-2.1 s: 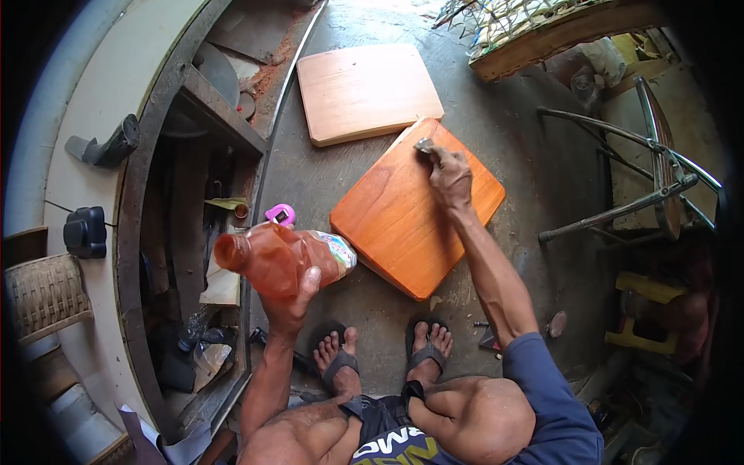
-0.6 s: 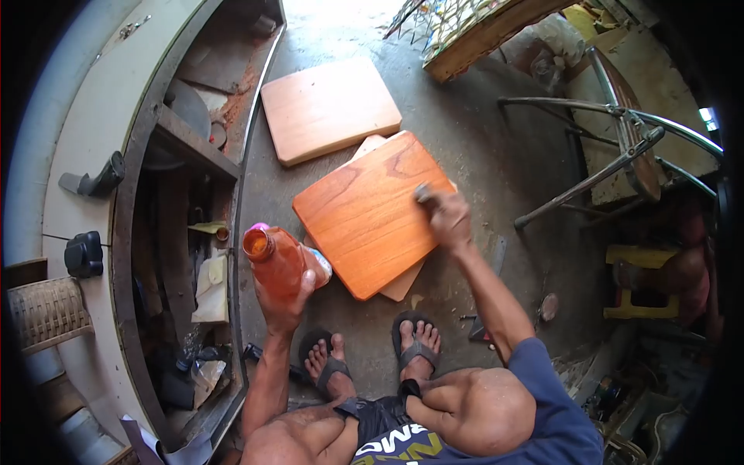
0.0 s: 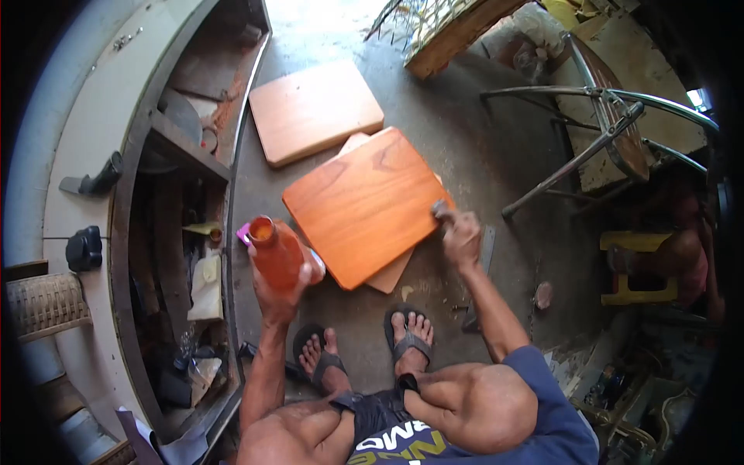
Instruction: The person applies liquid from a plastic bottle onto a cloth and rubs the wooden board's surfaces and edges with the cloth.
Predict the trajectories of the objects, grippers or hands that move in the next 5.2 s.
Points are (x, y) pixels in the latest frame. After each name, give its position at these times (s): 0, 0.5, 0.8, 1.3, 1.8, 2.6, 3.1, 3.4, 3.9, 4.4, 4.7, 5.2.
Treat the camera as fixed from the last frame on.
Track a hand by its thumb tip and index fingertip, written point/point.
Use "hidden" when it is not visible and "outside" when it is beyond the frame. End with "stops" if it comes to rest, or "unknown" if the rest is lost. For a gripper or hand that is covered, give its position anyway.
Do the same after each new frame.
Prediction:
plastic bottle of orange liquid: (282, 253) (318, 261) (300, 300) (299, 306) (293, 303) (305, 271) (299, 275) (306, 275) (289, 278) (269, 268) (274, 272) (274, 275)
small dark folded cloth: (442, 210) (359, 206) (374, 233) (385, 236) (384, 235) (414, 190) (417, 177) (366, 212) (316, 259) (411, 144) (286, 228) (324, 268)
left hand: (307, 260)/(275, 233) (329, 278)/(293, 238) (327, 303)/(303, 262) (331, 310)/(314, 272) (327, 304)/(313, 264) (334, 282)/(300, 247) (329, 286)/(301, 252) (329, 283)/(300, 255) (314, 287)/(287, 261) (291, 281)/(265, 254) (295, 277)/(265, 256) (299, 282)/(269, 261)
right hand: (445, 217)/(442, 208) (386, 219)/(380, 199) (392, 243)/(385, 229) (401, 240)/(395, 231) (399, 239)/(392, 229) (421, 190)/(412, 187) (423, 184)/(422, 174) (377, 216)/(373, 205) (336, 255)/(325, 242) (413, 149)/(411, 141) (301, 227)/(297, 219) (340, 269)/(334, 264)

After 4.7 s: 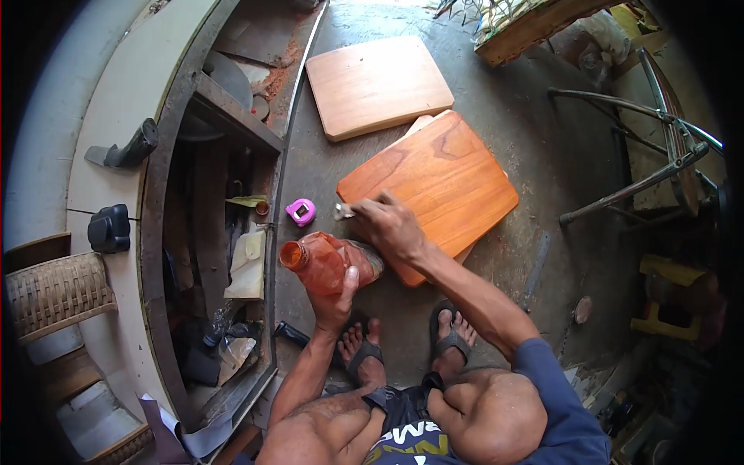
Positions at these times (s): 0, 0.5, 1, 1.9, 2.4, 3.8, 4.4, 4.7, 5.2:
plastic bottle of orange liquid: (330, 262) (330, 264) (334, 266) (335, 264) (336, 266) (339, 262) (343, 268) (342, 264) (347, 264)
small dark folded cloth: (345, 212) (384, 260) (401, 270) (410, 230) (408, 280) (474, 227) (426, 246) (481, 213) (403, 278)
left hand: (353, 269)/(322, 242) (356, 274)/(325, 248) (360, 273)/(335, 249) (363, 272)/(339, 246) (362, 276)/(338, 249) (365, 272)/(335, 242) (365, 280)/(341, 254) (367, 272)/(343, 245) (372, 275)/(347, 245)
right hand: (362, 213)/(359, 203) (401, 263)/(396, 258) (414, 273)/(413, 270) (430, 233)/(426, 233) (423, 285)/(419, 281) (488, 239)/(480, 233) (446, 256)/(437, 248) (489, 228)/(481, 218) (426, 275)/(414, 277)

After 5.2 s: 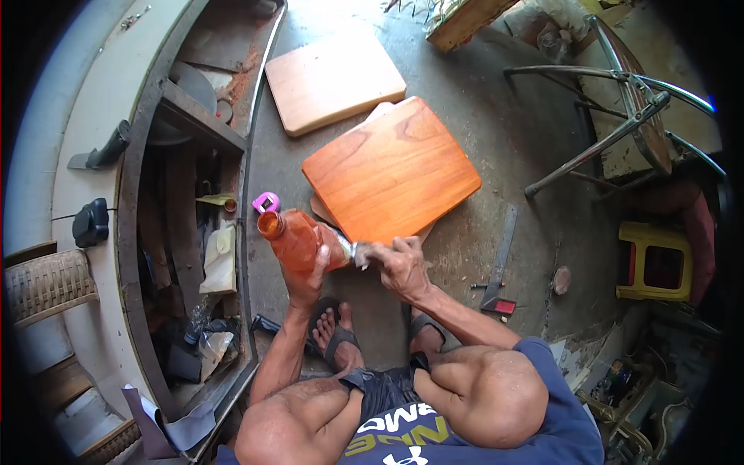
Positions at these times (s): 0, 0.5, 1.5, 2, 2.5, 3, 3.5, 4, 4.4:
plastic bottle of orange liquid: (305, 242) (306, 243) (309, 242) (321, 245) (286, 279) (282, 279) (286, 248) (227, 205) (241, 196)
small dark folded cloth: (363, 255) (371, 254) (369, 207) (354, 201) (381, 211) (372, 212) (357, 192) (404, 126) (410, 88)
left hand: (328, 251)/(303, 225) (330, 255)/(304, 229) (332, 254)/(306, 226) (338, 261)/(298, 222) (320, 277)/(300, 232) (313, 276)/(295, 238) (309, 257)/(275, 221) (254, 212)/(225, 188) (263, 198)/(235, 184)
right hand: (386, 250)/(374, 253) (392, 258)/(383, 253) (376, 215)/(372, 212) (380, 214)/(375, 188) (389, 221)/(382, 206) (381, 220)/(374, 205) (361, 197)/(353, 179) (404, 126)/(401, 122) (416, 88)/(412, 86)

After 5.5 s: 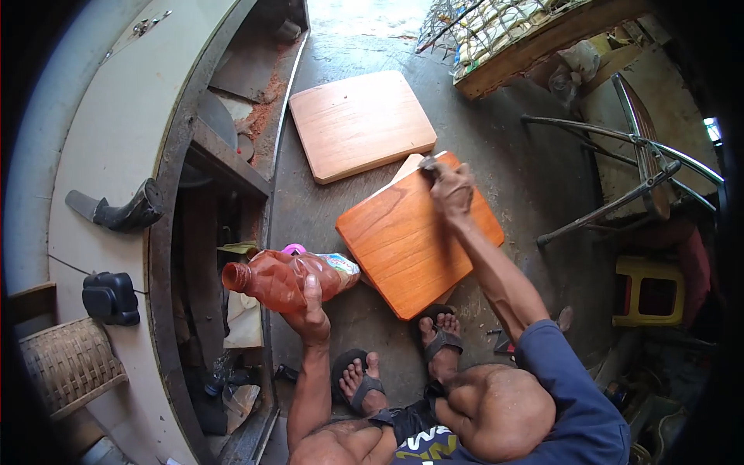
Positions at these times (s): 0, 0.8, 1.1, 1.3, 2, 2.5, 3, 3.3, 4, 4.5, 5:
plastic bottle of orange liquid: (291, 279) (303, 279) (301, 281) (302, 283) (302, 281) (305, 279) (304, 276) (300, 278) (297, 277) (276, 261) (305, 247)
small dark folded cloth: (429, 170) (350, 221) (342, 232) (371, 283) (370, 259) (368, 216) (422, 318) (447, 194) (348, 257) (460, 318) (482, 322)
left hand: (312, 283)/(273, 264) (327, 283)/(286, 262) (325, 284)/(291, 263) (325, 285)/(291, 263) (326, 285)/(289, 264) (332, 284)/(298, 258) (329, 281)/(294, 259) (322, 283)/(288, 260) (317, 282)/(286, 261) (305, 261)/(272, 240) (325, 254)/(300, 228)
right hand: (436, 169)/(433, 168) (356, 231)/(356, 226) (357, 238)/(349, 228) (388, 286)/(368, 277) (384, 254)/(371, 252) (388, 209)/(377, 208) (441, 292)/(430, 293) (450, 197)/(452, 196) (363, 261)/(349, 253) (470, 331)/(468, 317) (489, 327)/(490, 316)

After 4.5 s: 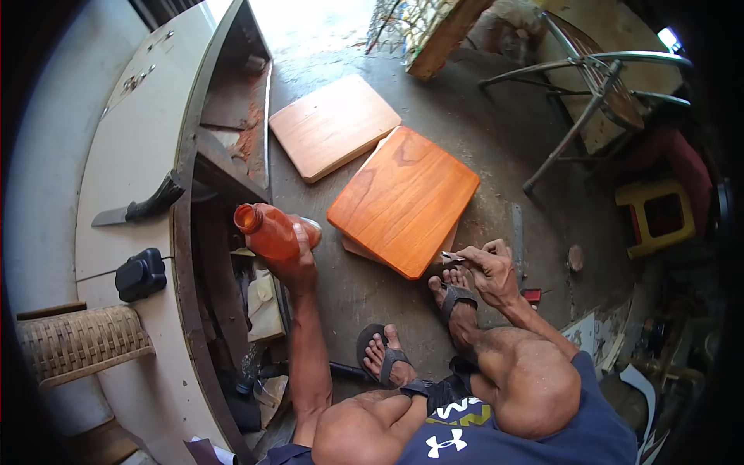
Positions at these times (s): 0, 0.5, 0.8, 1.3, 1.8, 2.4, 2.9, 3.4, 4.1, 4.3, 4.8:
plastic bottle of orange liquid: (276, 232) (296, 220) (357, 256) (420, 263) (413, 267) (408, 276) (404, 274) (403, 274) (436, 268) (437, 270) (337, 177)
small dark folded cloth: (452, 258) (484, 269) (490, 246) (492, 233) (492, 225) (479, 240) (476, 247) (474, 247) (509, 233) (512, 228) (485, 170)
left hand: (299, 228)/(270, 217) (316, 223)/(292, 207) (382, 263)/(354, 238) (426, 281)/(416, 244) (420, 290)/(405, 250) (434, 283)/(428, 246) (438, 278)/(435, 249) (436, 279)/(436, 250) (448, 282)/(443, 242) (460, 285)/(447, 245) (379, 177)/(346, 158)
right hand: (466, 269)/(459, 255) (491, 271)/(491, 261) (497, 247)/(496, 240) (502, 239)/(499, 227) (495, 228)/(491, 224) (484, 253)/(480, 236) (482, 258)/(476, 242) (481, 259)/(475, 245) (518, 245)/(515, 229) (521, 237)/(508, 222) (489, 175)/(484, 166)

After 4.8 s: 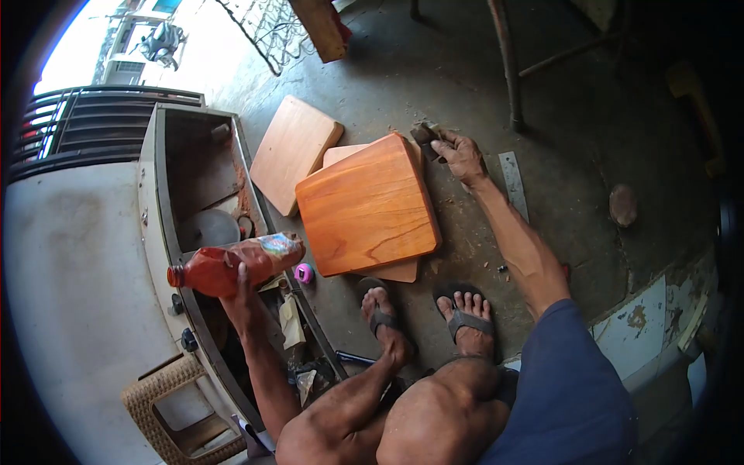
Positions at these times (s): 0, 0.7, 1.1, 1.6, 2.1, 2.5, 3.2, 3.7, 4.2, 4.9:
plastic bottle of orange liquid: (236, 265) (252, 247) stops
small dark folded cloth: (427, 139) (431, 141) (432, 139) (426, 170) (449, 268) (425, 144) (434, 156) (453, 263) (446, 256) (390, 253)
left hand: (243, 266)/(230, 255) (280, 252)/(282, 253) (289, 206)/(313, 206) (292, 216)/(314, 215) (297, 228)/(318, 226) (300, 229)/(320, 227) (302, 229)/(321, 227) (301, 232)/(318, 227) (304, 231)/(318, 228) (307, 237)/(320, 231)
right hand: (432, 144)/(425, 133) (438, 145)/(437, 135) (438, 143)/(435, 131) (436, 180)/(431, 166) (464, 269)/(457, 257) (436, 148)/(432, 139) (450, 167)/(446, 155) (465, 269)/(458, 259) (457, 267)/(456, 256) (408, 258)/(402, 247)

